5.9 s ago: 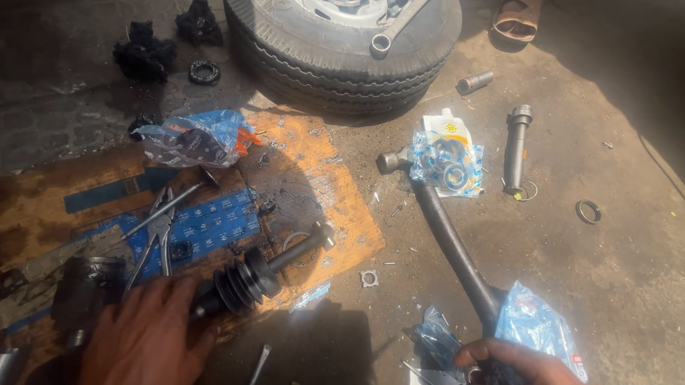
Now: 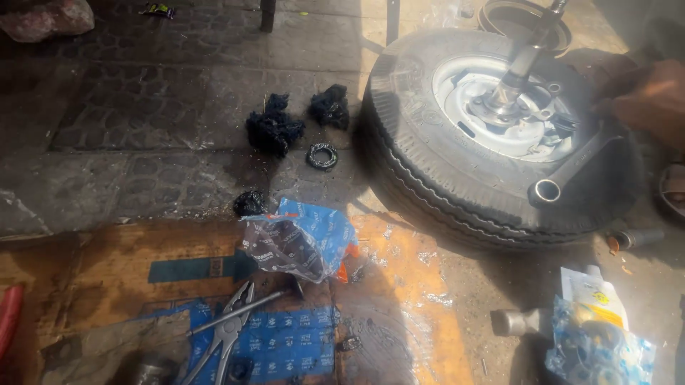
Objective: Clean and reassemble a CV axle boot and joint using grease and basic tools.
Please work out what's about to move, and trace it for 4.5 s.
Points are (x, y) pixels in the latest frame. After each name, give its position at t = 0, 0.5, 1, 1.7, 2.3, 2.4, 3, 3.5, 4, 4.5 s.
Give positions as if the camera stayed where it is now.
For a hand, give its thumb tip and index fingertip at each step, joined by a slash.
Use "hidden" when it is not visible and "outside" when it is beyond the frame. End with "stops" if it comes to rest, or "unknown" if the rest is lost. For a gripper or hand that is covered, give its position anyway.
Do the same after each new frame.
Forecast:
small steel washer: hidden hidden outside (263, 353) stops
small steel washer: hidden hidden hidden (235, 375) (258, 361) stops

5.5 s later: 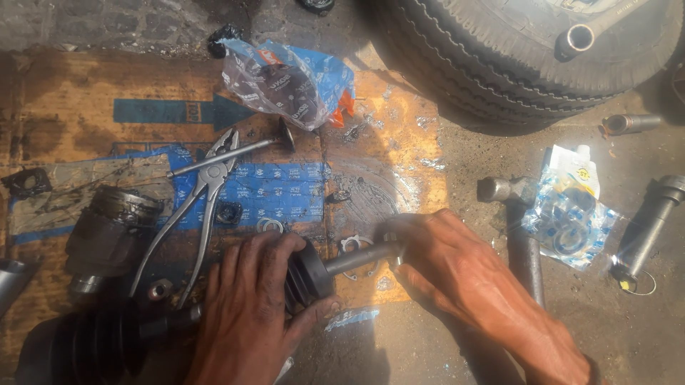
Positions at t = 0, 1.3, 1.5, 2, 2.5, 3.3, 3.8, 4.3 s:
CV axle shaft with black rubber boots: (305, 276) (193, 313) (189, 311) (198, 308) (182, 322) (225, 344) (232, 309) (189, 308)
ball-peen hammer: (524, 260) (561, 257) (577, 306) (483, 369) (464, 344) (557, 305) (504, 300) (453, 295)
left hand: (335, 310)/(300, 232) (415, 289)/(412, 266) (419, 293)/(418, 273) (407, 286)/(407, 265) (402, 304)/(410, 289) (406, 260)/(394, 247) (407, 242)/(391, 233) (403, 264)/(394, 241)
right hand: (406, 270)/(384, 233) (573, 299)/(568, 288) (580, 367)/(578, 361) outside outside/(472, 355) (556, 347)/(563, 350) unknown

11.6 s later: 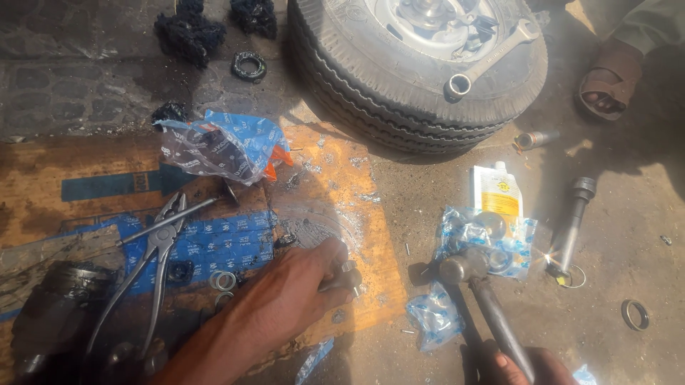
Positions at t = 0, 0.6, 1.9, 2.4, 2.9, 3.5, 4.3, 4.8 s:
CV axle shaft with black rubber boots: (334, 284) (278, 350) (278, 350) outside (182, 361) (179, 362) (175, 371) (173, 370)
ball-peen hammer: (489, 308) (478, 325) (500, 362) stops
square metal joint block: hidden (325, 281) (325, 281) (325, 281) (325, 281) (326, 275) (374, 303) (370, 303)
left hand: (348, 295)/(335, 273) (298, 282)/(300, 264) outside (319, 360)/(317, 319) (311, 315)/(308, 286) (310, 329)/(308, 302) (314, 329)/(307, 311) (312, 330)/(302, 314)
right hand: (500, 349)/(515, 350) (504, 371)/(528, 350) outside outside (371, 307)/(380, 291) (350, 288)/(352, 273) (372, 335)/(374, 334) (362, 332)/(381, 340)

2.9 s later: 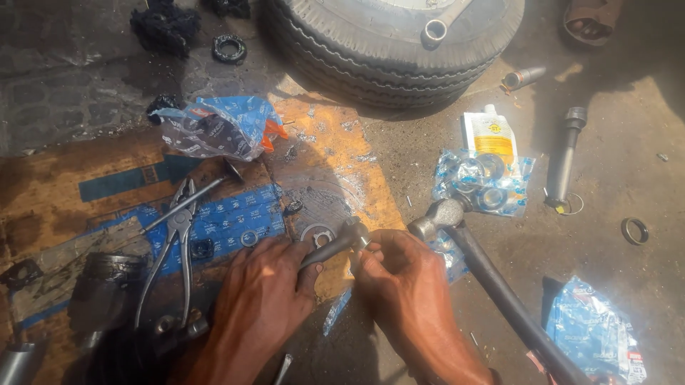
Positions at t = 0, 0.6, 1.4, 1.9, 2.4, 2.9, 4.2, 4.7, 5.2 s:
CV axle shaft with black rubber boots: (198, 326) (195, 328) (192, 333) (191, 333) (190, 335) (197, 336) (334, 268) (326, 262) (321, 260)
square metal joint block: (362, 242) hidden hidden hidden hidden (358, 245) (359, 236) (359, 232) (359, 226)
square metal joint block: (321, 237) (319, 235) (369, 253) (364, 253) (364, 259) (371, 261) (372, 264) (368, 255) (383, 262)
left hand: (310, 271)/(304, 247) (311, 283)/(306, 260) (313, 280)/(305, 267) (312, 282)/(302, 271) (312, 282)/(301, 276) (311, 295)/(311, 273) (318, 294)/(307, 266) (318, 280)/(307, 252) (319, 278)/(304, 256)
right hand: (361, 251)/(369, 238) (338, 235)/(338, 222) (365, 274)/(368, 275) (354, 272)/(374, 278) (362, 273)/(380, 271) (374, 278)/(356, 238) (374, 276)/(366, 232) (364, 259)/(380, 254) (387, 275)/(391, 249)

